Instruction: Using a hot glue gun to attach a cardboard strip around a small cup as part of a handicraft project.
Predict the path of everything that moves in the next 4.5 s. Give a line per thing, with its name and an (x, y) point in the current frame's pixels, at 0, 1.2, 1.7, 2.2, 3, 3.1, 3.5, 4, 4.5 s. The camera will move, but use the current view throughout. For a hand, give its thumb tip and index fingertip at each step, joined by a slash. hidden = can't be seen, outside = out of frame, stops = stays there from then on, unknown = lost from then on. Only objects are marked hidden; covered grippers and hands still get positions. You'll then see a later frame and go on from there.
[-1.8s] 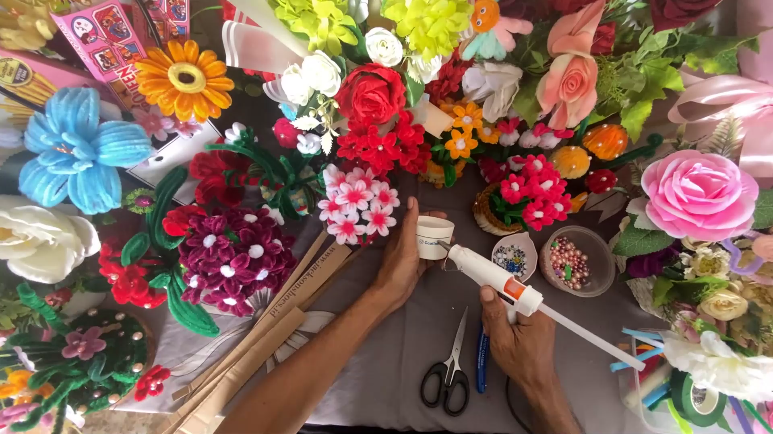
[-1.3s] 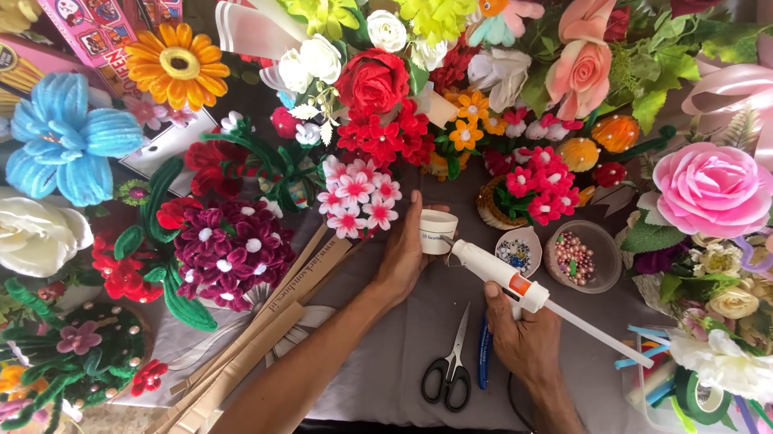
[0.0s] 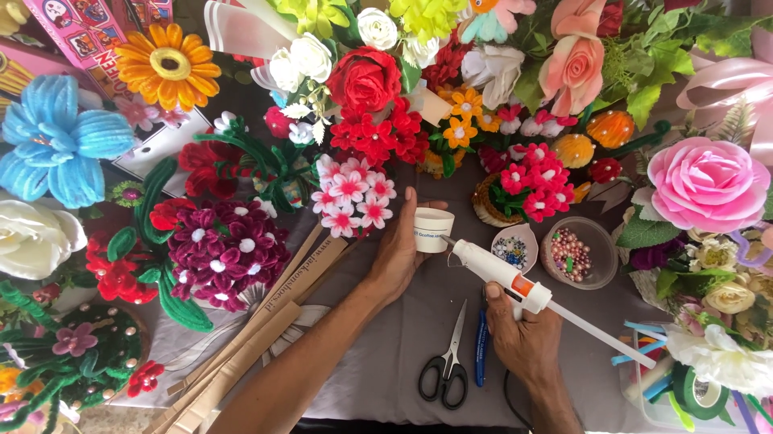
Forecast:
white hot glue gun: (504, 278) (508, 278) (513, 277) (517, 278) (523, 278) (524, 279) (524, 277) (524, 273) (553, 294)
left hand: (405, 193)/(446, 207) (412, 203)/(450, 206) stops
right hand: (491, 286)/(487, 303) (494, 286)/(489, 305) (497, 285)/(492, 312) (499, 288)/(491, 290) (508, 287)/(498, 287) (508, 287)/(497, 290) (508, 285)/(498, 289) (509, 282)/(500, 276) (535, 303)/(537, 348)

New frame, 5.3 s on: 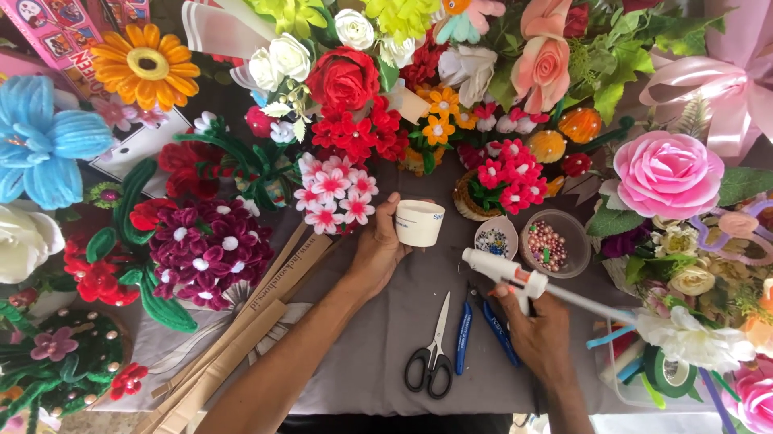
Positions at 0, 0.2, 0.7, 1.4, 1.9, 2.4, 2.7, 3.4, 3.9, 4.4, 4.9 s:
white hot glue gun: (510, 276) (515, 271) (483, 284) stops
plain brown cardboard strip: (227, 357) (227, 357) (227, 357) (227, 357) (227, 357) (227, 357) (227, 357) (227, 357) (211, 368) (283, 359) (526, 259)
left hand: (391, 196)/(429, 205) (392, 196)/(429, 206) (396, 198)/(430, 206) (397, 202)/(427, 208) (399, 203)/(404, 198) (402, 200)/(405, 196) (404, 202)/(411, 200) (407, 197)/(418, 215) (404, 195)/(417, 210) (395, 202)/(415, 200) (399, 200)/(431, 213)
right hand: (499, 291)/(509, 289) (512, 281)/(509, 318) (494, 291)/(522, 326) (503, 273)/(529, 261) (502, 240)/(498, 238) (493, 260)/(491, 260) (294, 297)/(283, 294) (299, 278)/(295, 275) (284, 304)/(286, 311) (363, 344)/(361, 347) (540, 325)/(517, 295)

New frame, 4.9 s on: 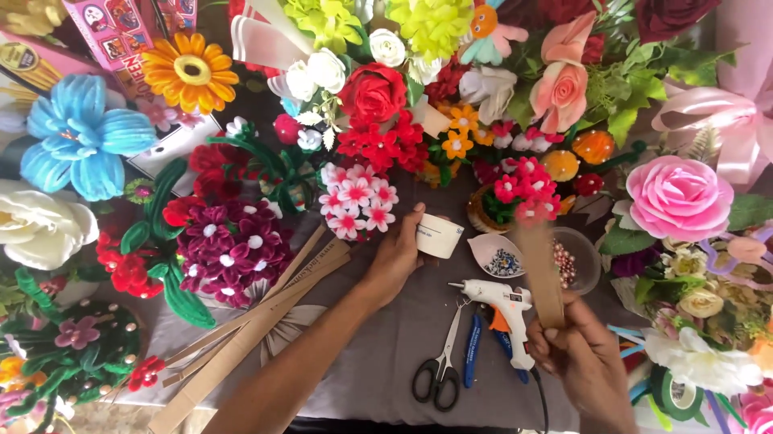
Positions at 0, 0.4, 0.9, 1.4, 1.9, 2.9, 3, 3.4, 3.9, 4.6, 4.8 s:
plain brown cardboard strip: (541, 271) (488, 274) (463, 267) (453, 257) (482, 239) (468, 236) (469, 236) (471, 238) (476, 242) stops
left hand: (419, 208)/(449, 222) (420, 203)/(449, 215) (417, 208)/(435, 227) (411, 206)/(444, 222) (428, 208)/(445, 227) (423, 203)/(437, 209) (424, 201)/(440, 207) (424, 202)/(443, 207) (444, 209)/(449, 216) (437, 208)/(447, 232) (434, 202)/(444, 230)
right hand: (553, 338)/(531, 307) (546, 302)/(530, 320) (512, 328)/(502, 326) (494, 308)/(478, 253) (509, 265)/(497, 256) (462, 237)/(465, 237) (464, 238)/(468, 239) (465, 240)/(470, 242) (466, 240)/(471, 245) (463, 241)/(474, 251) (466, 244)/(473, 254)

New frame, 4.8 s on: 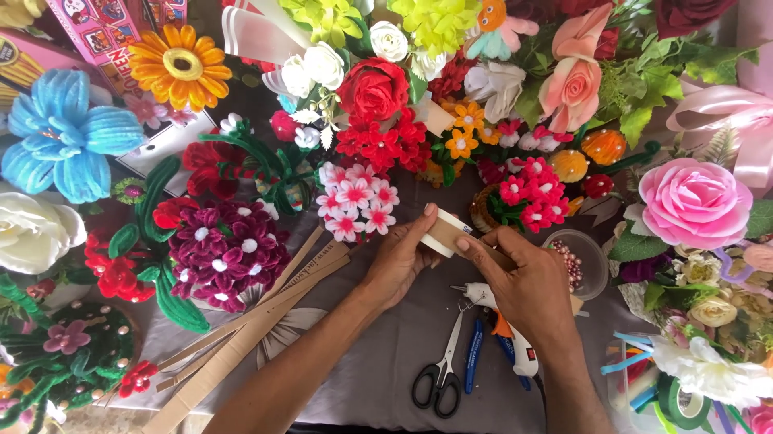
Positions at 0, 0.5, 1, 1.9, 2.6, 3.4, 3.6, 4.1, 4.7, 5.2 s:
small white paper cup: (446, 233) (444, 230) (442, 227) (442, 229) (440, 228) (455, 238) (458, 241) (463, 244) (446, 234) (447, 237)
plain brown cardboard strip: (483, 251) (480, 248) (468, 242) (459, 239) (457, 239) (457, 249) (457, 251) (461, 251) (459, 254) (453, 251)
left hand: (435, 205)/(445, 233) (434, 201)/(446, 228) (428, 199)/(447, 223) (425, 201)/(452, 227) (422, 199)/(454, 222) (435, 199)/(471, 213) (431, 205)/(460, 206) (447, 221)/(464, 213) (454, 224)/(456, 208) (446, 218)/(457, 217)
right hand: (468, 248)/(476, 258) (468, 244)/(473, 257) (466, 238)/(470, 251) (469, 242)/(468, 255) (467, 243)/(462, 253) (474, 254)/(477, 225) (475, 257)/(478, 227) (482, 258)/(484, 234) (473, 258)/(477, 269) (465, 254)/(476, 267)

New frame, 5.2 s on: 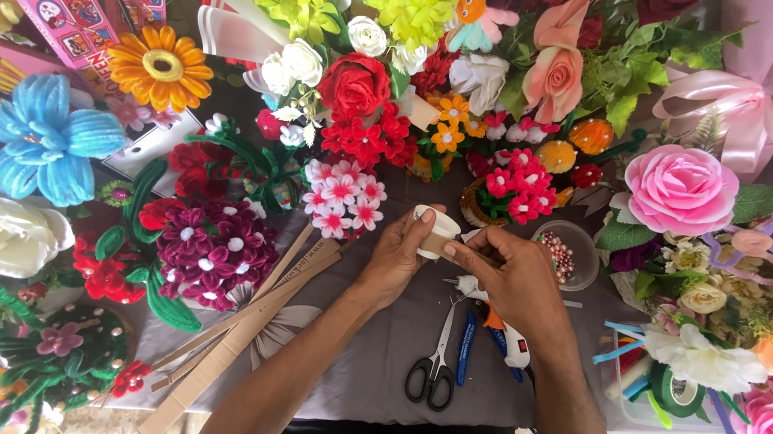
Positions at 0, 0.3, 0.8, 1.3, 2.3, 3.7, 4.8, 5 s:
small white paper cup: (435, 231) (436, 233) (438, 233) (438, 236) (438, 238) (442, 258) (441, 229) (443, 228)
white hot glue gun: (492, 301) (492, 301) (492, 301) (492, 301) (492, 301) (492, 301) (501, 308) (540, 315)
plain brown cardboard strip: (441, 246) (440, 246) (441, 246) (454, 250) (486, 234) (397, 202) (384, 193) (389, 190)
left hand: (433, 213)/(445, 211) (430, 211)/(445, 211) (424, 208)/(446, 211) (448, 237)/(452, 220) (432, 219)/(450, 227) (435, 237)/(450, 245) (412, 214)/(443, 220) (412, 217)/(439, 218)
right hand: (452, 248)/(463, 261) (451, 248)/(460, 260) (452, 246)/(466, 259) (460, 247)/(475, 262) (501, 264)/(502, 216) (445, 237)/(432, 231) (496, 347)/(509, 332) (523, 359)/(529, 335)

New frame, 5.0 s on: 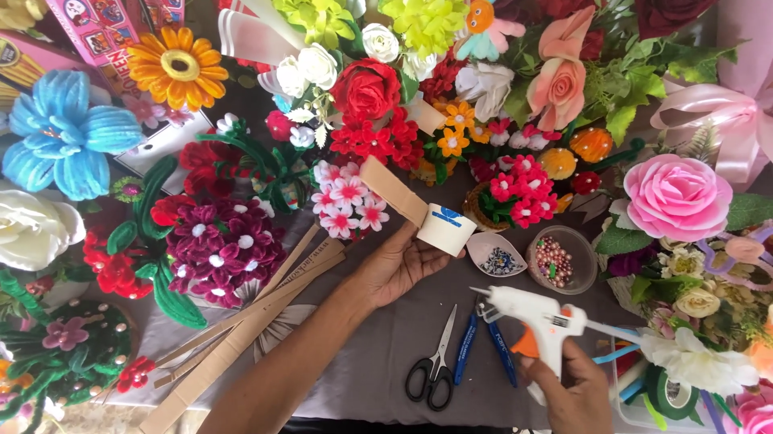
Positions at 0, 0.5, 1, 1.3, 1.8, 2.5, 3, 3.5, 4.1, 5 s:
white hot glue gun: (540, 317) (532, 282) (502, 269) (498, 268) (496, 268) (506, 267) (519, 270) (522, 272) (522, 272) (527, 276)
plain brown cardboard strip: (394, 192) (429, 207) (440, 213) (454, 223) (455, 223) (450, 220) (440, 211) (411, 198) (407, 199) (389, 188)
left hand: (416, 218)/(442, 221) (426, 220)/(442, 220) (429, 213)/(447, 222) (432, 216)/(453, 219) (434, 217)/(452, 218) (433, 215)/(453, 219) (430, 213)/(446, 217) (421, 217)/(434, 214) (417, 216)/(426, 226) (419, 217)/(435, 216)
right hand: (523, 360)/(528, 337) (514, 299)/(507, 280) (488, 293)/(502, 268) (485, 292)/(503, 273) (484, 291)/(501, 263) (492, 294)/(510, 275) (501, 292)/(515, 273) (506, 293)/(521, 272) (505, 291)/(517, 271) (510, 296)/(521, 285)

